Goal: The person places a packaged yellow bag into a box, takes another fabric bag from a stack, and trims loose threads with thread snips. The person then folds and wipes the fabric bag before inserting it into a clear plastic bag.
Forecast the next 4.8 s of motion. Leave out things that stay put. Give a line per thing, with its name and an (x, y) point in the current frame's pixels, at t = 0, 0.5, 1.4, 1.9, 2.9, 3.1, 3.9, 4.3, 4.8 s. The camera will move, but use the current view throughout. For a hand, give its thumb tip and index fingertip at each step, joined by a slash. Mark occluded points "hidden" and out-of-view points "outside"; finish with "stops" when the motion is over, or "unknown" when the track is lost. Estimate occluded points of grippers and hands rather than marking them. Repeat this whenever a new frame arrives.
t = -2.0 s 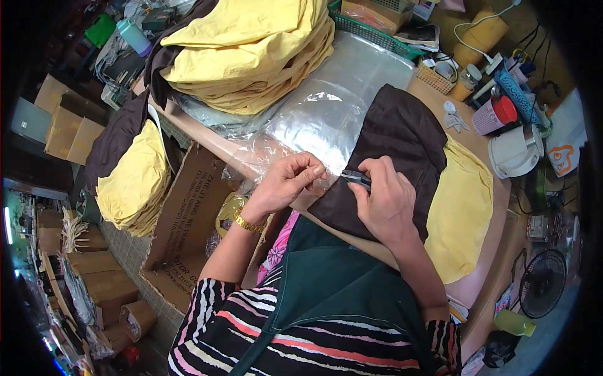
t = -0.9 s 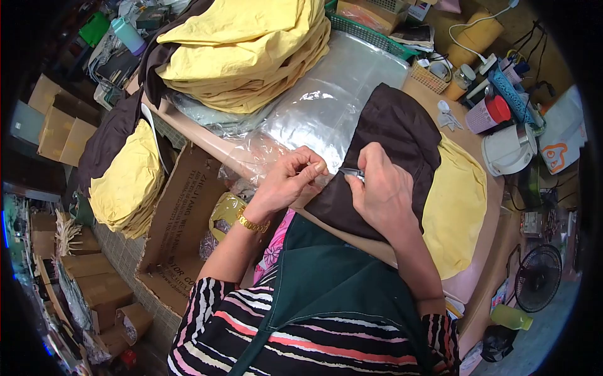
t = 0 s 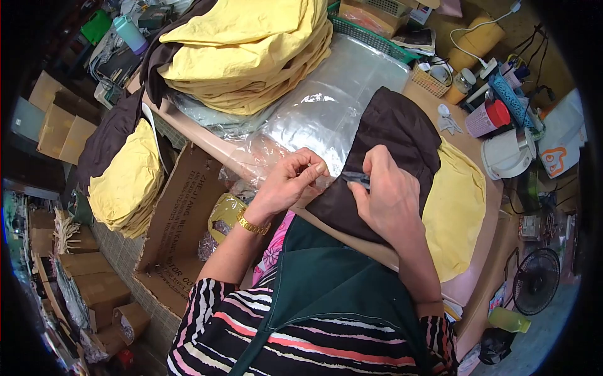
yellow fabric bag with dark brown lining: (416, 177) (416, 178) (434, 176) (444, 176) (452, 178) (453, 179) (429, 179) (438, 178) (431, 177)
black thread snips: (355, 177) (354, 178) (382, 176) (395, 176) (382, 171) (383, 174) (401, 186) (405, 206) (391, 212)
left hand: (323, 165)/(325, 176) (324, 167)/(325, 174) (354, 192)/(343, 193) (353, 161)/(357, 152) (359, 156)/(364, 169) (365, 162)/(369, 175) (362, 182)/(345, 186) (289, 120)/(280, 110) (345, 173)/(346, 177)
right hand: (360, 182)/(371, 167) (356, 186)/(368, 169) (357, 182)/(355, 175) (379, 167)/(384, 168) (387, 180)/(395, 174) (391, 182)/(397, 186) (392, 190)/(400, 182) (397, 201)/(400, 198) (384, 207)/(387, 202)

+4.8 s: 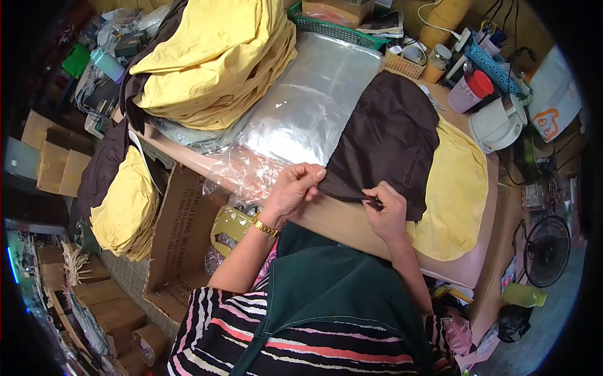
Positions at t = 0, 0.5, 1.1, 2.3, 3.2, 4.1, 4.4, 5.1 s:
yellow fabric bag with dark brown lining: (411, 162) (413, 163) (411, 162) (408, 165) (411, 162) (414, 164) (414, 165) (387, 174)
black thread snips: (374, 203) (345, 177) (340, 181) (372, 179) (378, 182) (346, 177) (360, 160) (434, 111)
left hand: (320, 171)/(323, 175) (311, 167)/(320, 174) (309, 167)/(322, 171) (292, 140)/(287, 137) (333, 172)/(330, 168) (326, 164)/(327, 174) (301, 162)/(301, 166) (294, 209)/(296, 193)
right hand: (367, 199)/(368, 194) (344, 186)/(350, 168) (342, 187)/(354, 176) (360, 178)/(368, 175) (365, 179)/(373, 180) (347, 182)/(357, 176) (356, 164)/(368, 154) (384, 82)/(393, 74)

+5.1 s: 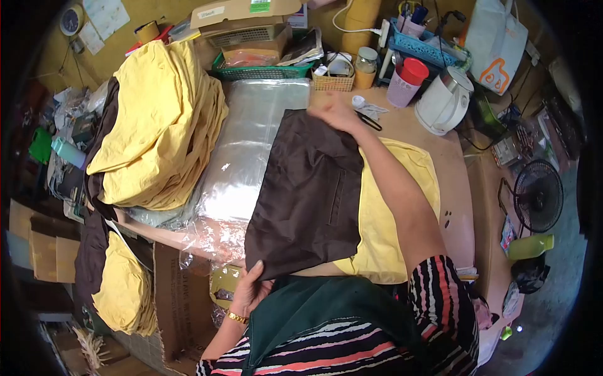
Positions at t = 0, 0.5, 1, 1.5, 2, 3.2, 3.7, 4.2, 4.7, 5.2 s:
yellow fabric bag with dark brown lining: (339, 202) (278, 142) (296, 174) (311, 188) (309, 193) (302, 109) (322, 191) (340, 215) (349, 182) (333, 181)
left hand: (260, 264)/(261, 246) (134, 360)/(105, 299) (360, 259)/(355, 245) (346, 224)/(350, 178) (334, 222)/(334, 198) (393, 256)/(406, 248) (295, 193)/(284, 185) (276, 234)/(267, 213) (310, 262)/(310, 210) (335, 218)/(332, 212)
right hand: (313, 111)/(322, 99) outside (356, 245)/(350, 220) (361, 198)/(351, 184) (324, 252)/(331, 188) (340, 119)/(348, 92) (341, 184)/(351, 179) (421, 211)/(418, 184) (402, 246)/(407, 209) (334, 243)/(339, 228)

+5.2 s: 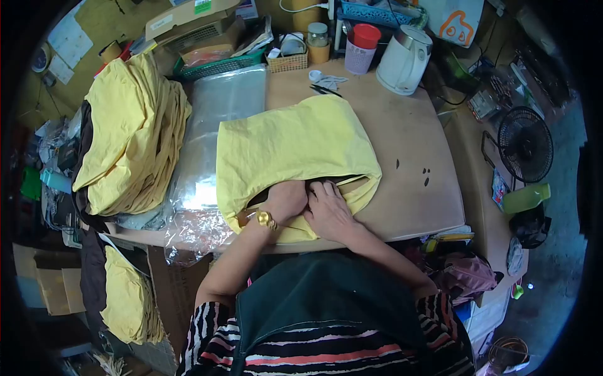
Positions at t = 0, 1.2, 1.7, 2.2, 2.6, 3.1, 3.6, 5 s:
yellow fabric bag with dark brown lining: (297, 155) (311, 150) (320, 152) (309, 161) (346, 165) (327, 159) (288, 165) (308, 169)
left hand: (304, 190)/(301, 186) (275, 187)/(269, 180) (288, 207)/(283, 208) (255, 216)/(250, 216) (261, 149)/(245, 130) (236, 117)/(237, 123) (253, 213)/(241, 174) (342, 227)/(333, 216)
right hand: (305, 215)/(309, 200) (338, 191)/(333, 174) (295, 214)/(296, 205) (388, 157)/(390, 157) (419, 119)/(419, 113) (407, 98)/(404, 102) (353, 200)/(341, 164) (369, 226)/(363, 230)

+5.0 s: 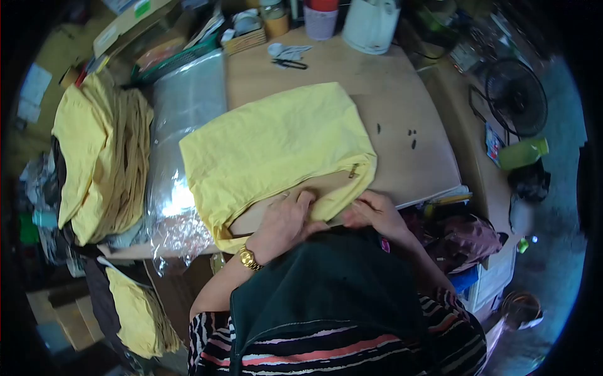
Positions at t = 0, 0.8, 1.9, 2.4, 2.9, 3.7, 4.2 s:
yellow fabric bag with dark brown lining: (278, 150) (256, 145) (248, 144) stops
left hand: (323, 210)/(311, 200) (326, 167)/(313, 162) (288, 144)/(283, 146) (313, 169)/(311, 161) (306, 170)/(304, 167) (294, 164)/(286, 158) (309, 172)/(303, 171)
right hand: (355, 202)/(350, 207) (328, 175)/(324, 175) (330, 172)/(324, 164) (325, 173)/(320, 164) (323, 172)/(317, 166) (328, 176)/(321, 167) (324, 171)/(316, 161)

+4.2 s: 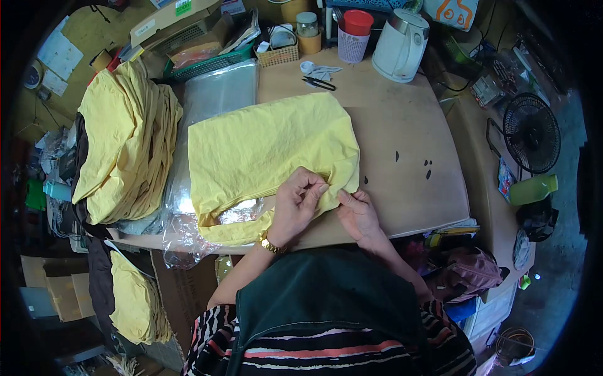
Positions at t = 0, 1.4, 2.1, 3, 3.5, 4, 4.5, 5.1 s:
yellow fabric bag with dark brown lining: (273, 155) (269, 161) (275, 153) (281, 153) (274, 149) (275, 146) (275, 149) (290, 142)
left hand: (327, 190)/(322, 189) (324, 213)/(312, 186) (325, 167)/(316, 171) (304, 198)/(288, 209) (306, 201)/(287, 211) (294, 181)/(280, 190) (295, 172)/(287, 186) (288, 194)/(276, 199)
right hand: (341, 191)/(336, 181) (340, 174)/(343, 174) (338, 184)/(332, 182) (345, 163)/(342, 157) (330, 156)/(331, 147) (306, 170)/(309, 155) (293, 205)/(292, 185) (334, 155)/(331, 144)

